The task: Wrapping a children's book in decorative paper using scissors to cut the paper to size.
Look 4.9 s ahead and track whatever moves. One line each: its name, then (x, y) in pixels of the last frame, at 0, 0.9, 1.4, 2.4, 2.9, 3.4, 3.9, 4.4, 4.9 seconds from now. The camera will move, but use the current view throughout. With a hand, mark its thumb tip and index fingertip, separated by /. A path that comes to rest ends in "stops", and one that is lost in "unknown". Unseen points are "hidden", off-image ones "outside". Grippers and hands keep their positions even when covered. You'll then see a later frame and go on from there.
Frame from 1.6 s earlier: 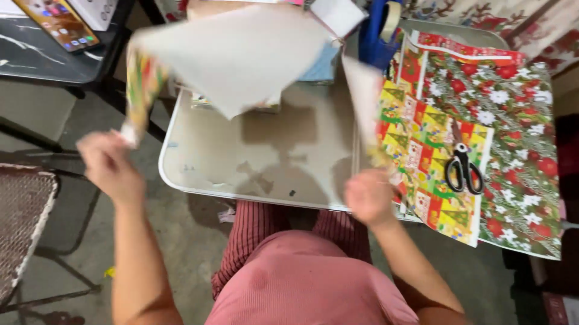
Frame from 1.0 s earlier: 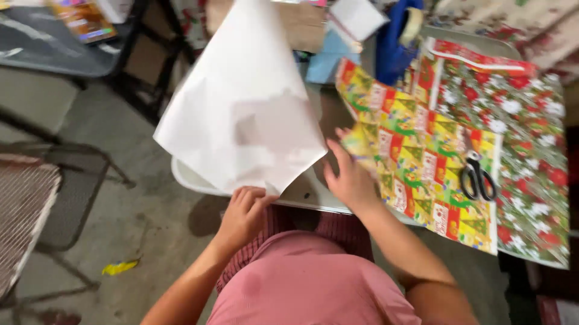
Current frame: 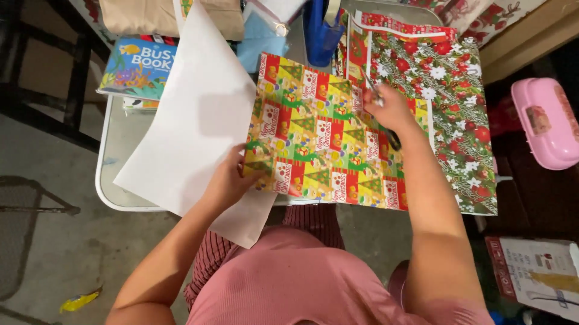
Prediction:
yellow Christmas wrapping paper sheet with white back: (199, 131) (216, 137) (199, 105) (266, 132) (432, 77) (474, 62) (491, 72) (324, 135) (307, 160)
yellow Christmas wrapping paper sheet: (333, 135) (422, 98) (405, 127) (413, 114) stops
black-handled scissors: (380, 107) (480, 84) (398, 114) (407, 117) stops
left hand: (265, 177)/(246, 147) (183, 107)/(141, 78) (205, 55)/(204, 45) (291, 177)/(311, 161) (377, 150)/(378, 89) (421, 139)/(410, 71) (425, 139)/(427, 82) (211, 130)/(226, 129) (211, 162)/(203, 129)
right hand: (366, 109)/(367, 100) (479, 69)/(488, 69) (390, 100)/(402, 77) (362, 171)/(370, 162) (467, 126)/(496, 115) (494, 115)/(517, 90) (405, 123)/(401, 81) (230, 204)/(219, 190) (388, 167)/(413, 157)

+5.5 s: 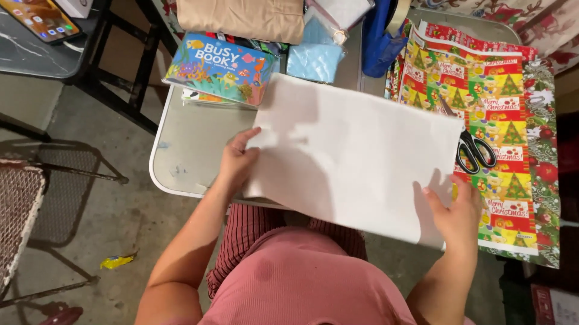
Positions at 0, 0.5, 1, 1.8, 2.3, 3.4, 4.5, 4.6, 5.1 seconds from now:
yellow Christmas wrapping paper sheet with white back: (353, 158) (348, 155) (351, 157) (348, 161) (363, 173) (367, 180) (367, 180) (367, 180) (367, 172)
blue ocean-cover Busy Book: (222, 68) (221, 64) (211, 54) (211, 53) (214, 52) (218, 69) (317, 119) (346, 135) (377, 165)
farm-cover Busy Book: hidden hidden (242, 89) (218, 65) (219, 64) (221, 93) (225, 77) stops
left hand: (253, 151)/(258, 129) (255, 112)/(243, 82) (230, 78)/(247, 64) (254, 83)/(252, 81) (248, 80)/(251, 75) (233, 89)/(235, 64) (271, 88)/(269, 78) (284, 109)/(276, 98) (301, 130)/(282, 106)
right hand: (427, 191)/(450, 178) (424, 192)/(451, 183) (426, 194)/(443, 174) (296, 101)/(295, 76) (308, 133)/(304, 109) (279, 105)/(279, 79) (350, 131)/(357, 132) (380, 147)/(384, 148) (398, 183)/(400, 178)

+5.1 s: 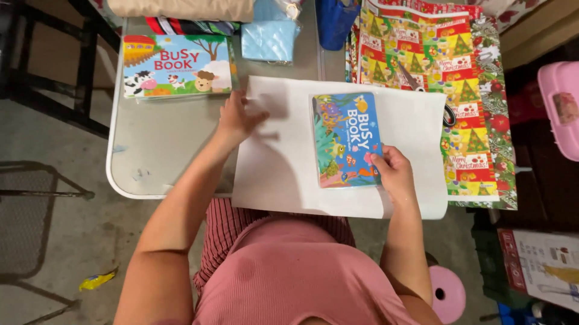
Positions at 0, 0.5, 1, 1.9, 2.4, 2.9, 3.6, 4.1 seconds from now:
yellow Christmas wrapping paper sheet with white back: (337, 149) (341, 150) (331, 134) (299, 147) (288, 147) (311, 145) (322, 140) (328, 139)
blue ocean-cover Busy Book: (346, 140) (347, 141) (413, 129) (293, 151) (284, 149) (288, 144) hidden hidden
left hand: (267, 115)/(243, 93) (277, 100)/(265, 77) (265, 60)/(263, 63) (207, 140)/(202, 119) (197, 162)/(193, 136) (270, 150)/(279, 127) (328, 148)/(330, 135) (310, 151)/(322, 141)
right hand: (369, 156)/(370, 151) (371, 159)/(372, 152) (418, 164)/(427, 155) (309, 169)/(326, 147) (279, 201)/(286, 164) (288, 191)/(291, 162) (319, 185)/(328, 159) (354, 186)/(372, 170)

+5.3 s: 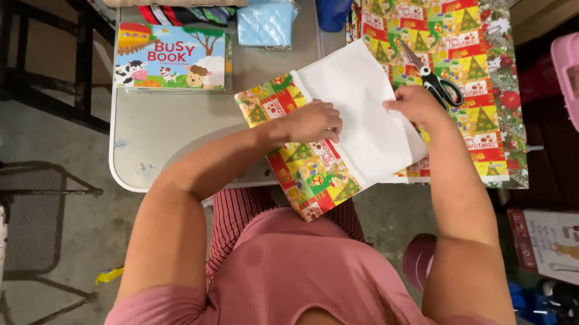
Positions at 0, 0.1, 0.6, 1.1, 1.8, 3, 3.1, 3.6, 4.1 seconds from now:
yellow Christmas wrapping paper sheet with white back: (333, 131) (333, 128) (315, 116) (303, 121) stops
left hand: (338, 141)/(334, 136) (336, 139)/(333, 135) (329, 127)/(320, 125) (311, 145)/(307, 130) (250, 182)/(251, 180) (312, 141)/(311, 133) (312, 139)/(310, 135) (311, 136)/(308, 137) (315, 135)/(311, 135)
right hand: (383, 104)/(395, 105) (387, 95)/(401, 102) (327, 43)/(329, 41) (325, 148)/(330, 114) (382, 204)/(386, 199) (372, 154)/(377, 159) (373, 154)/(377, 158) (361, 157)/(368, 141) (300, 195)/(300, 167)

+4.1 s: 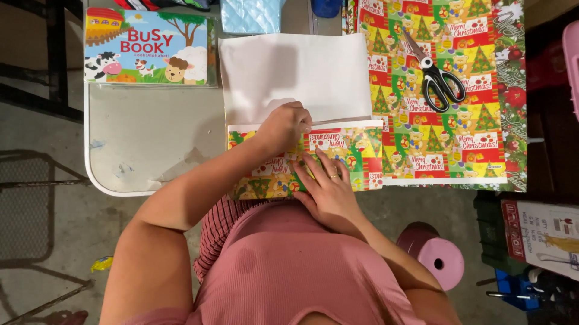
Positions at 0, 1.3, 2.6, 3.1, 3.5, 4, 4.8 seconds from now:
yellow Christmas wrapping paper sheet with white back: (300, 117) (302, 114) (301, 114) (302, 113) (299, 111) (294, 144) (297, 113)
left hand: (311, 126)/(307, 127) (312, 124)/(312, 125) (263, 149)/(259, 130) (257, 125)/(249, 121) (276, 134)/(287, 129) (302, 173)/(292, 137) (288, 153)/(284, 113)
right hand: (293, 193)/(294, 164) (311, 53)/(313, 28) (368, 146)/(374, 123) (363, 127)/(371, 126) (316, 57)/(318, 27) (319, 145)/(322, 148) (332, 40)/(344, 48)

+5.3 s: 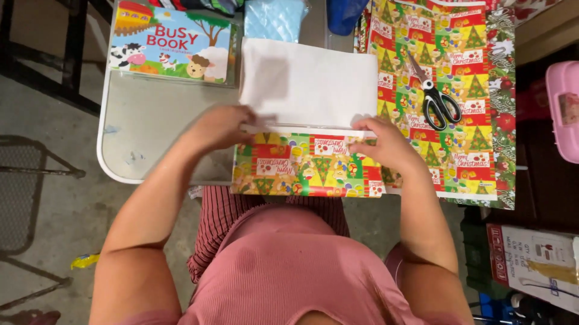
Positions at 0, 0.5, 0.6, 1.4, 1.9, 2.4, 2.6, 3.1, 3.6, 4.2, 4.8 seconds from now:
yellow Christmas wrapping paper sheet with white back: (308, 120) (303, 118) (303, 117) (318, 107) (315, 109) (310, 111) (306, 112) (312, 124) (306, 116) (309, 117) (311, 116)
black-handled scissors: (431, 92) (431, 92) (431, 92) (442, 111) (386, 195) (345, 137) (348, 131) (335, 143) (360, 156) (355, 209) (355, 209)
left hand: (258, 143)/(256, 121) (233, 127)/(228, 110) (227, 118)/(221, 113) (250, 62)/(245, 68) (256, 61)/(250, 62) (262, 89)/(218, 59) (282, 159)/(238, 122) (280, 165)/(259, 128) (309, 199)/(315, 192) (316, 200)/(327, 191) (319, 194)/(329, 189)
right hand: (350, 150)/(353, 131) (359, 148)/(362, 151) (411, 127)/(414, 121) (448, 120)/(454, 104) (386, 217)/(377, 192) (339, 161)/(346, 137) (343, 155)/(351, 128) (331, 166)/(338, 138) (346, 173)/(350, 155) (357, 229)/(350, 226) (358, 225)/(351, 221)

